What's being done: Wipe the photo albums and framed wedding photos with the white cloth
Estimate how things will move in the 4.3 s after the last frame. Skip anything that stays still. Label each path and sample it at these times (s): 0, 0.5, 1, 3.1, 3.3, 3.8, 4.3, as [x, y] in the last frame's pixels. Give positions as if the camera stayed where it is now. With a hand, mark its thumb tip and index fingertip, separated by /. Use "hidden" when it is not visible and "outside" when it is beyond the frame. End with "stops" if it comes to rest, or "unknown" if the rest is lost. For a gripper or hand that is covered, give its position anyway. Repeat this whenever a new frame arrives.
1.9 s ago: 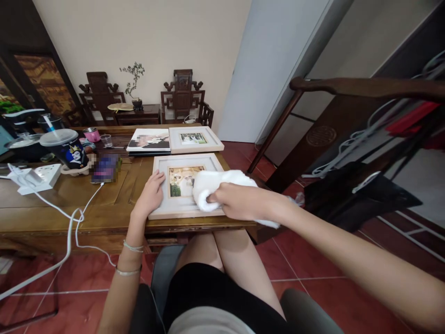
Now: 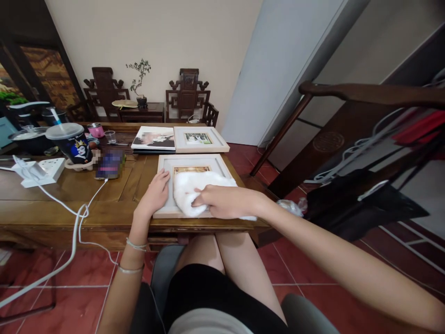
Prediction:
white cloth: [199, 190] [187, 161] [194, 194] hidden [194, 197] [208, 198] [223, 193]
left hand: [167, 183]/[173, 175] [171, 173]/[169, 160] [175, 175]/[174, 168] [170, 175]/[172, 171] [165, 170]/[170, 170] [172, 180]/[176, 175] [167, 184]/[177, 173]
right hand: [210, 207]/[195, 216] [177, 177]/[168, 173] [203, 213]/[187, 222] unknown

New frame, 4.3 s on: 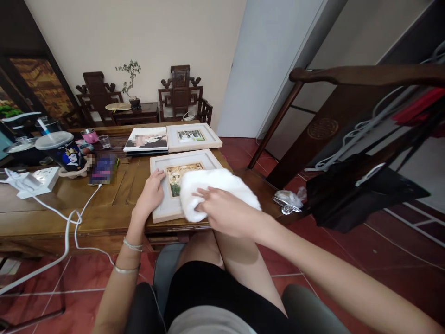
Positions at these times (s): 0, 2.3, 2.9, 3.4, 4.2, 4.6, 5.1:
white cloth: [212, 190] [229, 187] [218, 162] [216, 172] [211, 191] [199, 155] [200, 192]
right hand: [210, 211]/[200, 217] [247, 206]/[234, 215] [220, 175]/[214, 182] unknown

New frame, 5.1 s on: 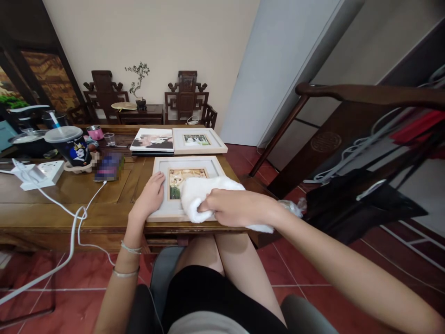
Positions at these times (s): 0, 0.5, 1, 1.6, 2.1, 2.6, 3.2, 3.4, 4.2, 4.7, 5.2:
white cloth: [209, 194] [193, 157] [190, 186] [189, 183] [192, 194] [219, 193] [243, 192] [235, 173] [199, 155] [231, 171] [220, 167]
left hand: [163, 184]/[168, 176] [162, 184]/[168, 176] [167, 179]/[167, 168] [165, 174]/[166, 165] [164, 184]/[170, 178] [162, 183]/[168, 176] [161, 184]/[169, 177] stops
right hand: [218, 212]/[204, 220] [187, 173]/[178, 169] [192, 203]/[176, 206] [185, 201]/[178, 205] [194, 216]/[185, 222] [217, 210]/[208, 217] [252, 212]/[242, 219] [238, 191]/[225, 192] [194, 165]/[188, 160] [232, 183]/[228, 189] [221, 182]/[209, 181]

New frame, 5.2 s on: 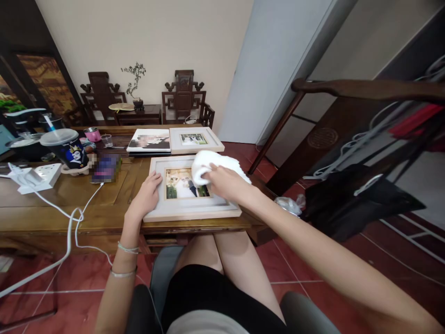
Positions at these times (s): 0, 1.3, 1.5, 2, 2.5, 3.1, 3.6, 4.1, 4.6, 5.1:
white cloth: [216, 166] [200, 166] [200, 193] [184, 157] [185, 192] [176, 156] [219, 159] [216, 192] [184, 187] [202, 196]
left hand: [155, 187]/[166, 177] [156, 186]/[166, 177] [156, 187]/[166, 176] [163, 179]/[164, 169] [163, 177]/[164, 169] [165, 181]/[165, 168] [156, 188]/[165, 175] [158, 185]/[165, 174] [157, 174]/[162, 165] [164, 179]/[165, 171]
right hand: [216, 182]/[205, 181] [200, 182]/[185, 183] [210, 212]/[193, 219] [178, 174]/[168, 169] [189, 211]/[179, 218] [169, 174]/[163, 169] [224, 171]/[216, 175] [222, 211]/[215, 220] [167, 204]/[163, 205] [190, 219]/[186, 223]

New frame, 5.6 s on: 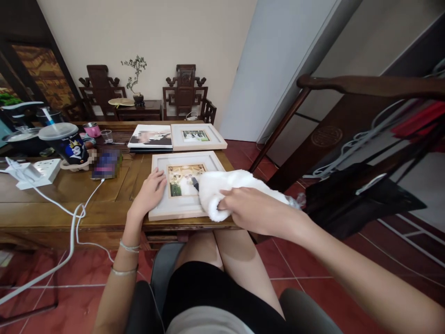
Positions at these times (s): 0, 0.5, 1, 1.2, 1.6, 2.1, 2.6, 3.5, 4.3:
white cloth: [230, 190] [214, 192] [228, 163] [203, 147] [202, 152] [237, 178] [225, 162] [212, 165] hidden
left hand: [167, 180]/[171, 180] [161, 182]/[169, 175] [158, 184]/[170, 174] [157, 185]/[168, 174] [157, 186]/[170, 174] [157, 183]/[169, 174] [158, 184]/[168, 174] [163, 181]/[167, 173] [162, 182]/[169, 173]
right hand: [239, 210]/[227, 219] [220, 215]/[206, 222] [235, 178]/[222, 178] [200, 161]/[192, 161] [197, 163]/[193, 164] [242, 193]/[235, 201] [222, 176]/[213, 177] [206, 181]/[192, 176] unknown

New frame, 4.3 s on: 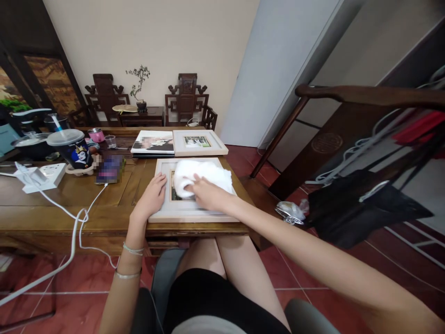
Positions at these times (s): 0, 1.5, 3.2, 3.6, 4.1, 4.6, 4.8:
white cloth: hidden [219, 196] hidden [234, 172] [224, 175] [221, 179] [220, 197]

